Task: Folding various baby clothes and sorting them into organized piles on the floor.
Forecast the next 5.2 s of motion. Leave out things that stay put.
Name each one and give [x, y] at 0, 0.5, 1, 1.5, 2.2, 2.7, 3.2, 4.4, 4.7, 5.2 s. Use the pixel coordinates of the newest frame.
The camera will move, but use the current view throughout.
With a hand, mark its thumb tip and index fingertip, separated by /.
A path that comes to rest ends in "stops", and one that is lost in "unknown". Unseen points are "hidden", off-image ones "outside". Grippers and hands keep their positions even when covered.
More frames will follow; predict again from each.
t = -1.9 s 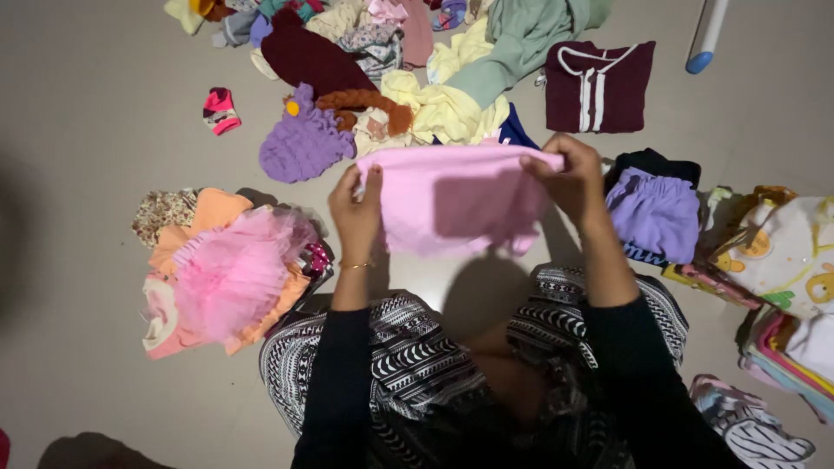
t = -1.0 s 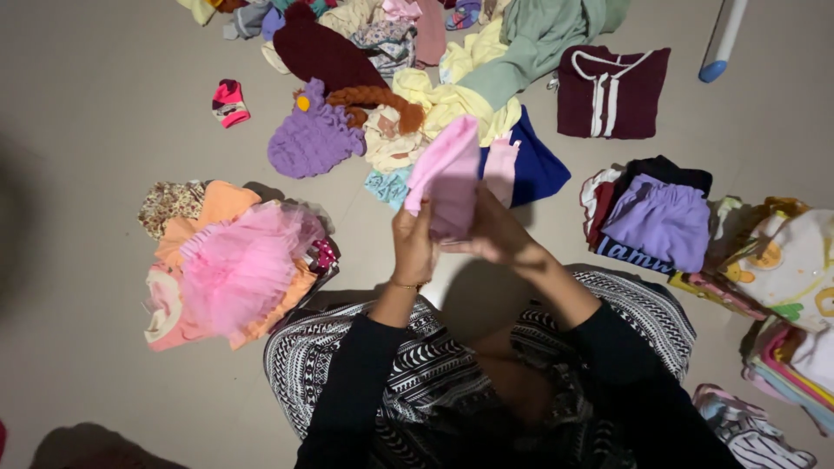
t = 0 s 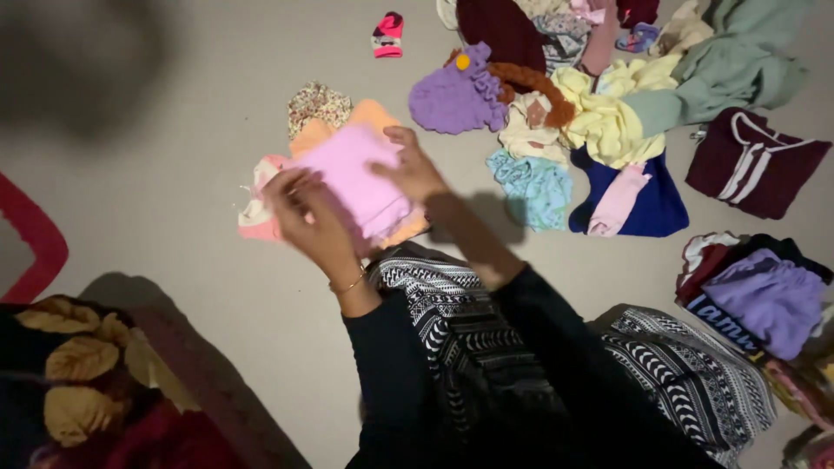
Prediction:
pink folded garment: [357, 180] [373, 170] [390, 182] stops
white floral garment: [560, 39] [560, 39] [569, 24] outside [582, 159] [614, 196] [629, 202] [757, 185] [807, 169] [807, 169]
cream dotted garment: [541, 7] [541, 7] [541, 7] [541, 7] [510, 70] [503, 98] [503, 98] [503, 98] [487, 108] [482, 110]
cream garment with pinkish-brown patches: [530, 128] [530, 128] [530, 128] [530, 128] [530, 128] [530, 128] [530, 128] [530, 128] [530, 128] [567, 105]
maroon knit pom-pom hat: [500, 31] [500, 31] [500, 31] [500, 31] [474, 115] stops
left hand: [302, 183]/[294, 173] [374, 163]/[368, 156] [520, 157]/[519, 157] [512, 153]/[519, 160] [526, 161]/[534, 161] [549, 209]/[554, 217] [504, 166]/[505, 155] [512, 176]/[498, 142] [463, 149]/[457, 142] [484, 156]/[456, 138]
right hand: [370, 156]/[382, 131] [401, 168]/[413, 131] [560, 67]/[551, 53] [615, 32]/[616, 21] [606, 225]/[617, 202] [628, 198]/[629, 192] [648, 187]/[639, 191] [679, 182]/[717, 170] [581, 157]/[574, 147] [595, 102]/[590, 98]

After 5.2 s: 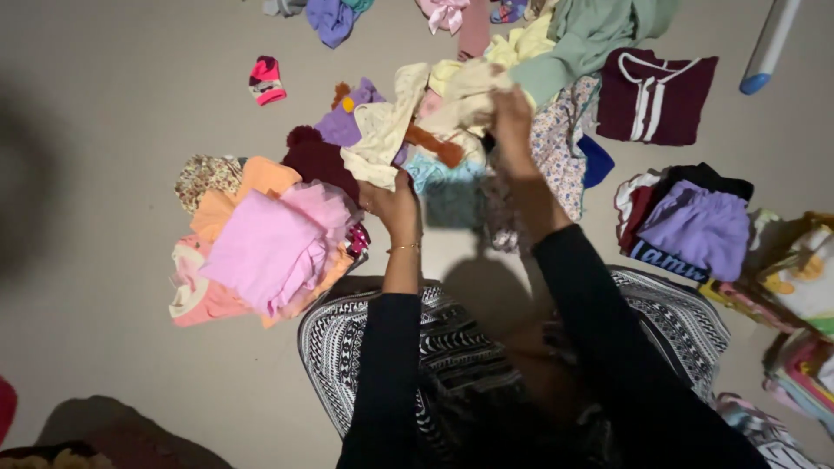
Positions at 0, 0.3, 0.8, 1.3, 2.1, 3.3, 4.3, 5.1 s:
white floral garment: [554, 156] [554, 156] [554, 156] [594, 133] [601, 131] stops
cream dotted garment: [384, 130] [390, 133] [390, 133] [396, 115] [397, 89] stops
cream garment with pinkish-brown patches: [463, 104] [523, 117] [459, 161] [377, 163] [418, 118] stops
cream bear-print pants: outside outside outside outside outside [461, 108] [516, 167] [516, 167]
cream bear-print long-sleeve shirt: outside outside outside outside outside [564, 7] [508, 268] [647, 166]
navy blue garment: [596, 162] [596, 162] [596, 162] [630, 125] [637, 98] stops
left hand: [400, 173]/[370, 163] [446, 172]/[416, 159] [441, 167]/[452, 157] [398, 184]/[376, 183] [434, 162]/[413, 155] [462, 154]/[464, 138] [454, 179]/[452, 172] [457, 217]/[455, 212]
right hand: [491, 92]/[487, 90] [575, 117]/[553, 106] [501, 235]/[490, 221] [545, 178]/[568, 137] [504, 28]/[507, 4] [588, 23]/[594, 14] [520, 229]/[520, 208] [574, 178]/[572, 173]

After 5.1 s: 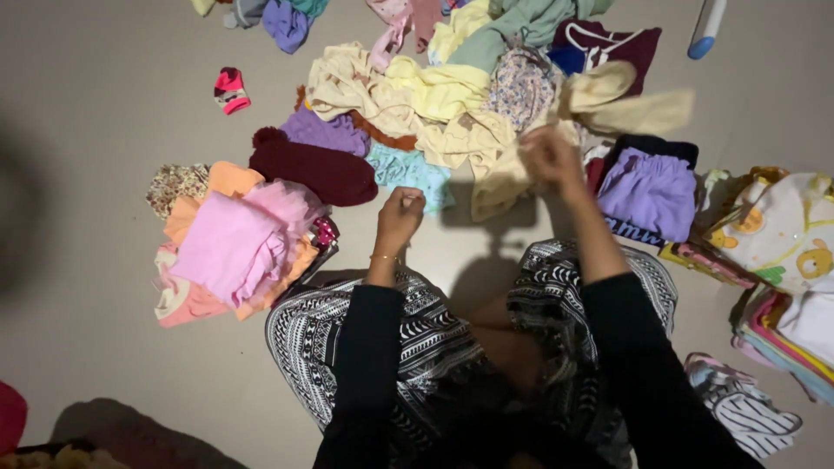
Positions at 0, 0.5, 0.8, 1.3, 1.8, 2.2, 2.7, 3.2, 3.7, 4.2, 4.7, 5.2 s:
cream bear-print pants: [463, 141] [487, 140] [433, 179] [432, 178] [432, 181] [454, 162] [482, 169] [493, 120] [453, 176] [454, 176] [452, 186] [465, 177]
left hand: [421, 198]/[419, 194] [437, 207]/[445, 204] [385, 180]/[419, 169] [375, 173]/[403, 157] [446, 213]/[431, 169] [404, 160]/[403, 150] [446, 130]/[435, 135] [460, 159]/[473, 129] [458, 254]/[479, 222] [392, 207]/[403, 187] [394, 216]/[439, 187] [428, 208]/[403, 182]
right hand: [527, 149]/[525, 144] [500, 145]/[504, 128] [453, 225]/[462, 215] [483, 166]/[488, 148] [457, 189]/[461, 168] [487, 163]/[493, 149] [517, 140]/[521, 155] [473, 164]/[474, 118] [482, 181]/[488, 156] [536, 147]/[505, 133] [475, 196]/[460, 216] [510, 166]/[469, 159]

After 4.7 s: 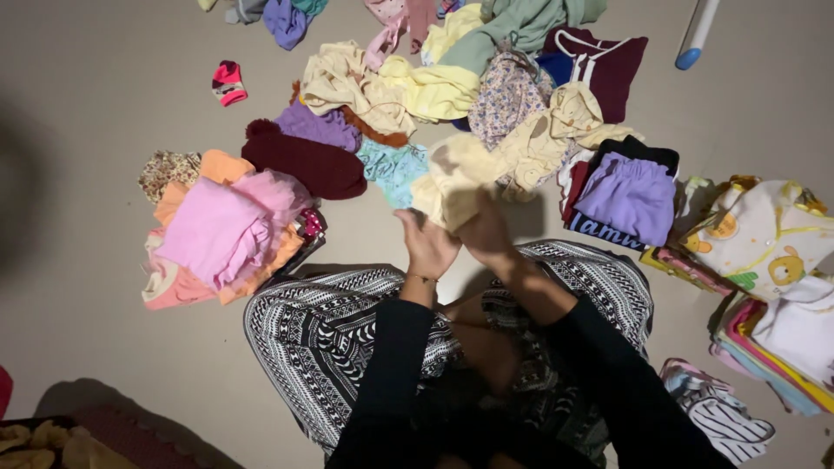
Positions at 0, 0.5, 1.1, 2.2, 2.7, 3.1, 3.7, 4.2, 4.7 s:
cream bear-print pants: [456, 180] [469, 172] [430, 189] [783, 247] [795, 249] [792, 227] stops
cream bear-print long-sleeve shirt: [554, 134] [554, 134] [554, 134] [554, 134] [554, 134] [554, 134] [485, 153] [431, 188] [447, 187]
left hand: [399, 207]/[444, 181] [433, 202]/[409, 176] [407, 199]/[389, 180] [780, 247]/[772, 189] [782, 236]/[765, 186] [576, 165]/[588, 138] [414, 175]/[435, 163] [392, 164]/[399, 148] [380, 167]/[367, 161]
right hand: [479, 192]/[463, 211] [514, 161]/[474, 155] [445, 216]/[422, 186] [789, 259]/[833, 254] [809, 259]/outside [683, 149]/[709, 143] [433, 240]/[421, 226] [475, 194]/[473, 190] [491, 199]/[487, 170]

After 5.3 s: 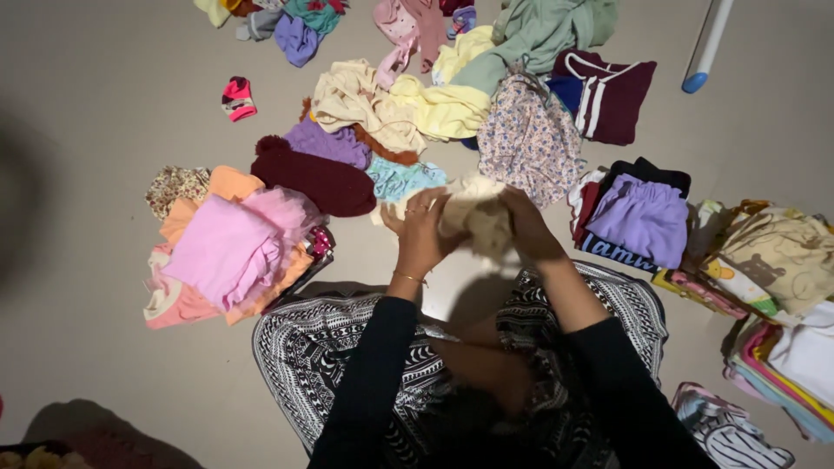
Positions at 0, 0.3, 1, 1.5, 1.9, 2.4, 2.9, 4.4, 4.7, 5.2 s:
cream bear-print long-sleeve shirt: [469, 215] [467, 206] [428, 212] [446, 215] [447, 187] [444, 201] [490, 212] [492, 183] [496, 212] [393, 195]
left hand: [469, 234]/[453, 193] [417, 210]/[429, 193] [404, 199]/[410, 192] [398, 213]/[396, 193] [319, 202]/[324, 193] [340, 190]/[337, 191] [512, 280]/[520, 267] [514, 240]/[520, 225] [483, 224]/[485, 205] [366, 165]/[392, 166]
right hand: [502, 188]/[483, 195] [506, 177]/[509, 166] [477, 199]/[483, 199] [488, 188]/[494, 195] [561, 169]/[567, 168] [538, 183]/[541, 165] [473, 231]/[469, 211] [523, 204]/[517, 190] [544, 182]/[543, 164] [496, 176]/[497, 159]

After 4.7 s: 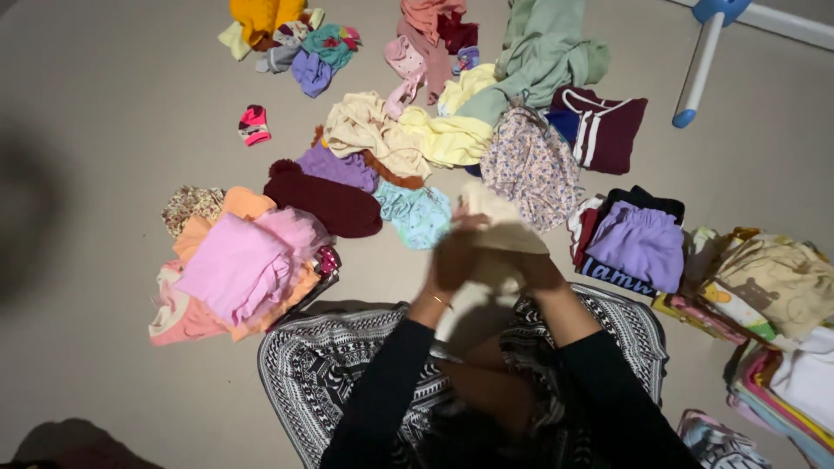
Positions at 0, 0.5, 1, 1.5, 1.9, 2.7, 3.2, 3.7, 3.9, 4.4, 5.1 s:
cream bear-print long-sleeve shirt: [495, 232] [397, 215] [410, 190] [399, 203] [429, 218] [509, 265] [445, 212] [454, 209] [456, 208] [454, 212] [448, 215]
left hand: [484, 244]/[485, 227] [374, 187]/[399, 188] [370, 195]/[404, 170] [348, 204]/[367, 179] [457, 253]/[463, 261] [536, 322]/[540, 292] [337, 217]/[355, 202] [405, 223]/[400, 217] [417, 240]/[404, 231] [405, 224]/[400, 224] [442, 225]/[435, 221]
right hand: [541, 205]/[540, 189] [496, 200]/[497, 184] [446, 245]/[456, 227] [457, 245]/[452, 246] [449, 296]/[446, 298] [503, 285]/[501, 263] [544, 209]/[547, 202] [491, 210]/[497, 207] [480, 240]/[483, 221] [496, 207]/[494, 212] [459, 229]/[457, 225]

